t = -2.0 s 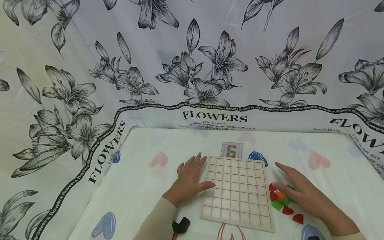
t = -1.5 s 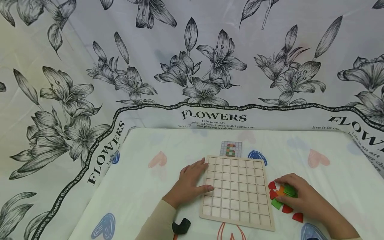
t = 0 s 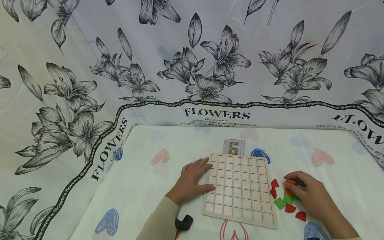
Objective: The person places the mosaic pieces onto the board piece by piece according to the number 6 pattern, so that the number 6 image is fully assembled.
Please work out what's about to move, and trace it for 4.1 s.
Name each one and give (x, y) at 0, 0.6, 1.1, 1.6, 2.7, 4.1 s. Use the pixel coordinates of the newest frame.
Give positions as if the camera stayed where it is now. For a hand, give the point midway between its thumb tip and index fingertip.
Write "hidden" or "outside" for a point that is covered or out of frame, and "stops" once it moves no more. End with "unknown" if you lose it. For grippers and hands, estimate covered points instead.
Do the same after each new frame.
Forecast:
orange square tile: (290, 182) (272, 182) (254, 179) (236, 168) (236, 163) (237, 167)
right hand: (281, 182) (265, 183) (246, 180) (228, 169) (231, 164) (235, 163)

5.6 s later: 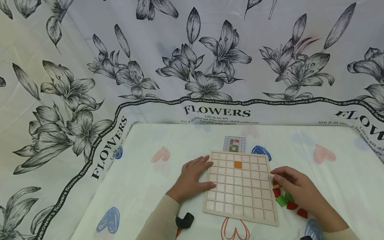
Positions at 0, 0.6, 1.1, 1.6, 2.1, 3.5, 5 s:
green square tile: (301, 191) (301, 191) (301, 190) (302, 186) (303, 183) (303, 181) (288, 182)
right hand: (270, 175) (294, 176) (295, 185) (294, 186) (296, 182) (297, 181) (285, 178)

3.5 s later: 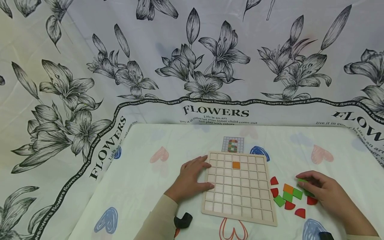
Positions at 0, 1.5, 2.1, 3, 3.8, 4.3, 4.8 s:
green square tile: (301, 181) (287, 181) (274, 181) (252, 179) (238, 174) (231, 171) (227, 172)
right hand: (296, 181) (283, 178) (271, 179) (249, 176) (235, 172) (228, 169) (225, 171)

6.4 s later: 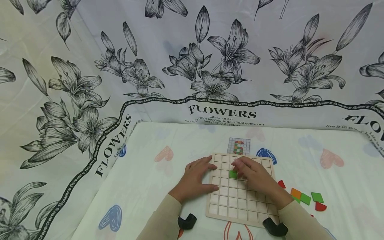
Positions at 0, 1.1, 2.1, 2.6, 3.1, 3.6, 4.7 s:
right hand: (230, 164) (255, 160) (276, 170) (274, 182) (276, 186) (280, 187) (282, 181)

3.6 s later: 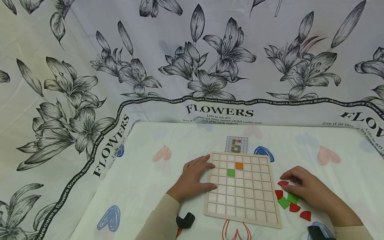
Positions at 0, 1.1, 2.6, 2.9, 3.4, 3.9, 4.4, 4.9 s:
red quarter-circle tile: (283, 183) (283, 177) (267, 177) (259, 174) (247, 170) (240, 169) (233, 167) (231, 166)
right hand: (278, 185) (279, 179) (264, 175) (256, 173) (244, 168) (237, 167) (230, 166) (228, 165)

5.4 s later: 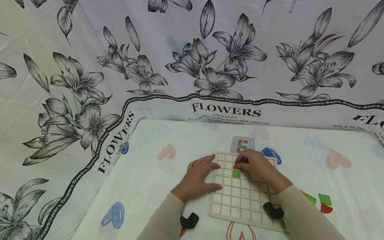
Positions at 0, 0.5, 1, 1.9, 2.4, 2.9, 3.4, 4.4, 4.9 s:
right hand: (233, 166) (231, 165) (230, 159) (246, 154) (259, 157) (276, 162) (291, 169) (301, 187) (296, 198)

